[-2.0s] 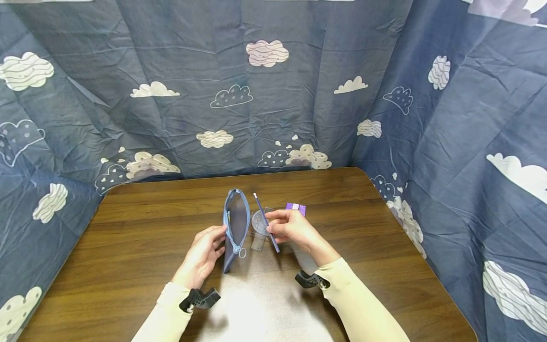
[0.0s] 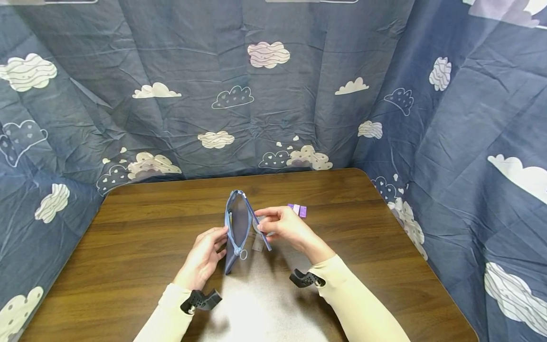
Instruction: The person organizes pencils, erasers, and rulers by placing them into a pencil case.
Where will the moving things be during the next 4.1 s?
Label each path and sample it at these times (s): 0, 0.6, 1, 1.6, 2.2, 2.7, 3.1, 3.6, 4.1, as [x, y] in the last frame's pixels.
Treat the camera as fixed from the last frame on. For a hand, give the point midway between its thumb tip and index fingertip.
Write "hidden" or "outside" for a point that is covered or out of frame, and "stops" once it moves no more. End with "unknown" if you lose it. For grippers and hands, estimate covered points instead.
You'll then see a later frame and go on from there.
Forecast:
blue pencil: [257, 222] [252, 219] [250, 219] [245, 219] [244, 218] hidden hidden hidden hidden
right hand: [265, 221] [260, 217] [257, 216] [252, 216] [251, 216] [251, 216] [254, 214] [265, 211] [274, 210]

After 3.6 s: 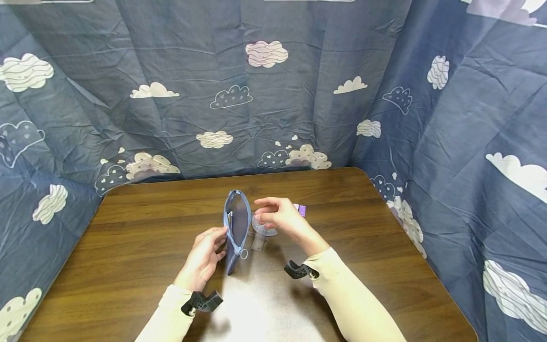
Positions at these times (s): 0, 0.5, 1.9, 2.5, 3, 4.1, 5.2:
clear straight ruler: [259, 237] [259, 237] [260, 232] [263, 228] stops
right hand: [264, 210] [273, 209] [270, 220] [271, 223] [272, 226] [274, 229] [277, 228]

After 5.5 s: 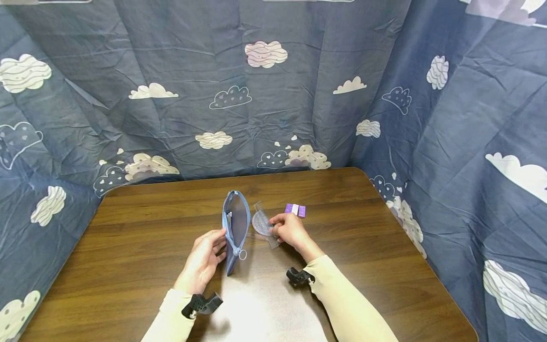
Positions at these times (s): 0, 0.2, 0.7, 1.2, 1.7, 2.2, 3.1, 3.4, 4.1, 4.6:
clear straight ruler: [267, 225] [268, 224] [269, 221] [269, 219] [271, 217] [268, 216] [263, 214] [262, 214] [256, 218] [250, 221]
right hand: [279, 227] [280, 227] [281, 223] [282, 219] [283, 217] [280, 215] [276, 214] [276, 214] [268, 218] [263, 219]

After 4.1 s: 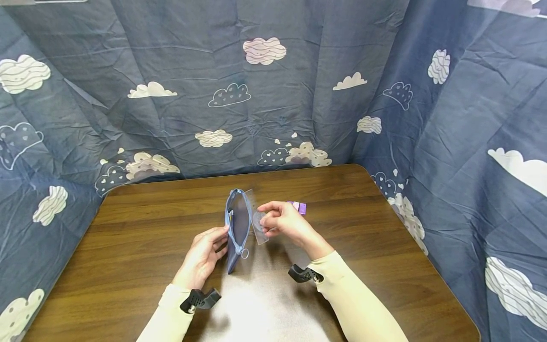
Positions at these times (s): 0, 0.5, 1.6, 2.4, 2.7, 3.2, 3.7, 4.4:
clear straight ruler: [256, 217] [250, 220] [244, 218] [242, 218] [243, 218] [242, 218] hidden hidden
right hand: [268, 216] [263, 217] [256, 215] [254, 214] [254, 214] [254, 215] [255, 213] [265, 206]

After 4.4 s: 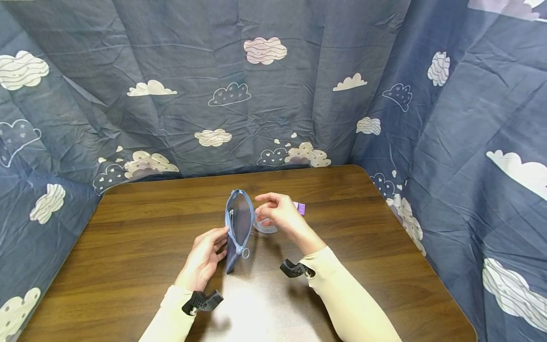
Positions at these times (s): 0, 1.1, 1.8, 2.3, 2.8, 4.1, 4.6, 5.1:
blue mesh zipper pencil case: [238, 228] [232, 223] [228, 217] [226, 216] [224, 217] [222, 219] stops
left hand: [237, 229] [231, 227] [227, 221] [226, 220] [224, 221] [222, 223] stops
right hand: [265, 205] [275, 208] [276, 212] [274, 216] [270, 218] [272, 222] [272, 223] [277, 220]

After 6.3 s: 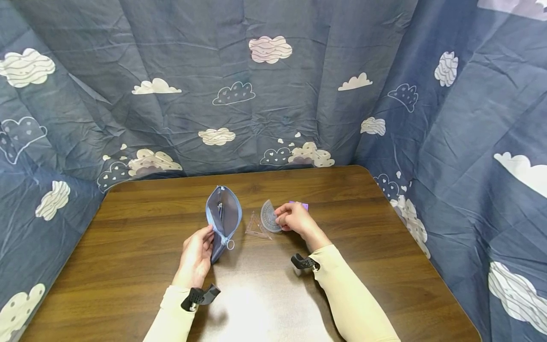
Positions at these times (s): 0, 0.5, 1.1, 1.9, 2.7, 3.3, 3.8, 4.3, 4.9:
clear semicircular protractor: [270, 218] [270, 216] [270, 214] [266, 210] [257, 209] [251, 204] [247, 201] [241, 202] [236, 204]
right hand: [284, 218] [283, 215] [283, 212] [279, 208] [271, 206] [266, 201] [262, 198] [255, 198] [250, 199]

